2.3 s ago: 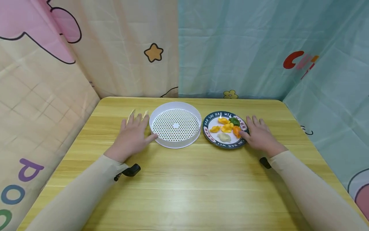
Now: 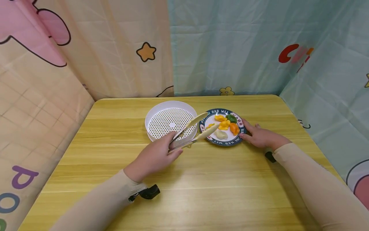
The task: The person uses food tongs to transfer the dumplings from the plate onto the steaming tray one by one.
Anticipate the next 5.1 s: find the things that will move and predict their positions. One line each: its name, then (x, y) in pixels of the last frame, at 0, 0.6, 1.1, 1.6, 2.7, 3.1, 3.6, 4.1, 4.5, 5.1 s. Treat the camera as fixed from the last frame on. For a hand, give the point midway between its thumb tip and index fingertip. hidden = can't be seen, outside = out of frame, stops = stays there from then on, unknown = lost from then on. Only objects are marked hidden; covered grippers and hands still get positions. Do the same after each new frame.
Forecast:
metal tongs with cream tips: (190, 134) (204, 136) (203, 137) (203, 138) (204, 137) (203, 137) (201, 134) (172, 118) (155, 119) (152, 121)
white dumpling: (221, 135) (221, 135) (221, 135) (221, 135) (221, 136) (221, 135) (220, 131) (194, 111) (173, 113) (165, 116)
left hand: (178, 147) (198, 140) (198, 146) (197, 146) (197, 148) (196, 148) (195, 145) (168, 134) (150, 132) (145, 132)

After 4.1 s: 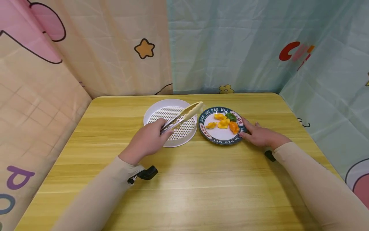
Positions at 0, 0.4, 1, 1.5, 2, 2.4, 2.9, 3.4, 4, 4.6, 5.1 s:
metal tongs with cream tips: (175, 121) (156, 122) (151, 123) (150, 121) (163, 120) (192, 128) (198, 131) stops
white dumpling: (194, 110) (172, 112) (164, 115) stops
left hand: (167, 133) (149, 131) (144, 131) (143, 129) (156, 131) (183, 140) (190, 142) (194, 144) (194, 143) (192, 141) (191, 141)

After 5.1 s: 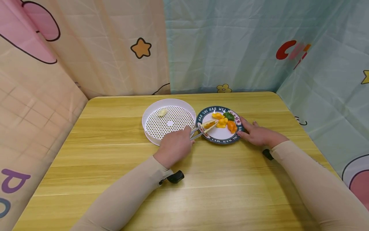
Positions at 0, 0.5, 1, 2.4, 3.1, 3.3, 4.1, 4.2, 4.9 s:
metal tongs with cream tips: (198, 132) (198, 131) (197, 131) (198, 132) (198, 132) (197, 131) (159, 122) stops
small yellow-orange dumpling: (209, 124) (209, 125) (210, 126) (210, 125) (210, 124) (210, 123) (175, 113) (174, 115) (174, 119)
left hand: (189, 141) (189, 141) (188, 143) (188, 143) (188, 142) (187, 141) (152, 131) (151, 131) (150, 133)

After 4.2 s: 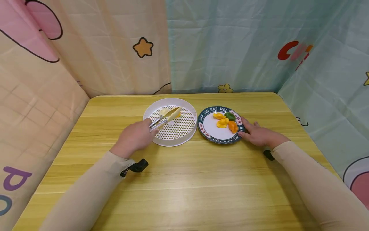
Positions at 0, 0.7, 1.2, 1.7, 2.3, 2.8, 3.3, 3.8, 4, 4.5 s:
metal tongs with cream tips: (160, 123) (159, 124) (163, 121) (197, 126) (214, 132) (212, 131) (218, 134) (217, 132) stops
left hand: (152, 130) (151, 132) (155, 129) (191, 133) (207, 136) (205, 135) (210, 142) (208, 140) stops

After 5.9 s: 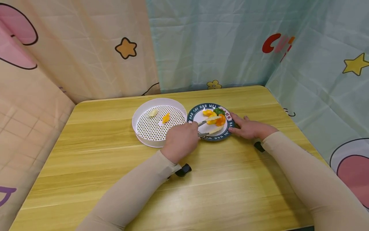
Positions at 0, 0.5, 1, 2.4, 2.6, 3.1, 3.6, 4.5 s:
metal tongs with cream tips: (205, 128) (205, 127) (204, 126) (197, 125) (197, 125) (198, 127) (198, 127) (151, 129)
yellow dumpling: (212, 121) (211, 121) (212, 120) (212, 119) (212, 119) (213, 119) (214, 119) (173, 113)
left hand: (193, 136) (192, 132) (194, 134) (189, 136) (189, 136) (188, 137) (187, 137) (143, 139)

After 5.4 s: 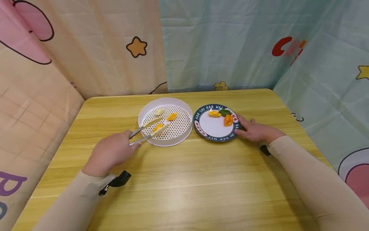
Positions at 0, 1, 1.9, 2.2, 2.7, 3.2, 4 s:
metal tongs with cream tips: (144, 133) (204, 118) (208, 116) (208, 117) (208, 117) (207, 118) (202, 116)
left hand: (132, 146) (195, 129) (201, 127) (201, 126) (201, 125) (200, 125) (195, 124)

